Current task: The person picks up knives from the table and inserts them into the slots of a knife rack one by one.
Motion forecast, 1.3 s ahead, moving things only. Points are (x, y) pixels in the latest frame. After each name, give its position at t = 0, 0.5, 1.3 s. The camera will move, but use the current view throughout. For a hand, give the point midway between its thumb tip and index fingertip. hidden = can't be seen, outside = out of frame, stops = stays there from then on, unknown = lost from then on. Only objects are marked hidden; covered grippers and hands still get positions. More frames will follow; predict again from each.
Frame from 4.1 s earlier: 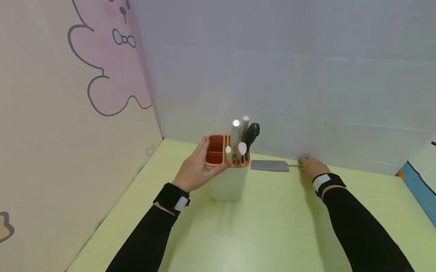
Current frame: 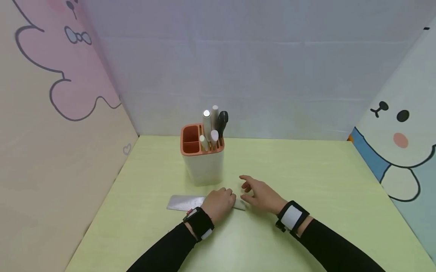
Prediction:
cleaver with white handle: (196, 202) (190, 198) (169, 183)
left hand: (229, 200) (224, 196) (174, 170)
right hand: (239, 186) (232, 145) (219, 135)

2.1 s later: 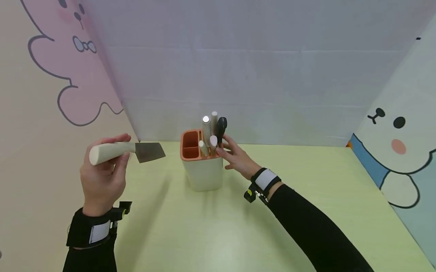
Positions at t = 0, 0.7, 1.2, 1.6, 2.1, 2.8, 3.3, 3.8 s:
cleaver with white handle: (141, 151) (166, 133) (183, 130) (187, 131) (189, 133) (194, 129) (199, 135) (199, 140)
left hand: (121, 146) (144, 126) (169, 123) (174, 124) (180, 124) (196, 129) (200, 135) (201, 140)

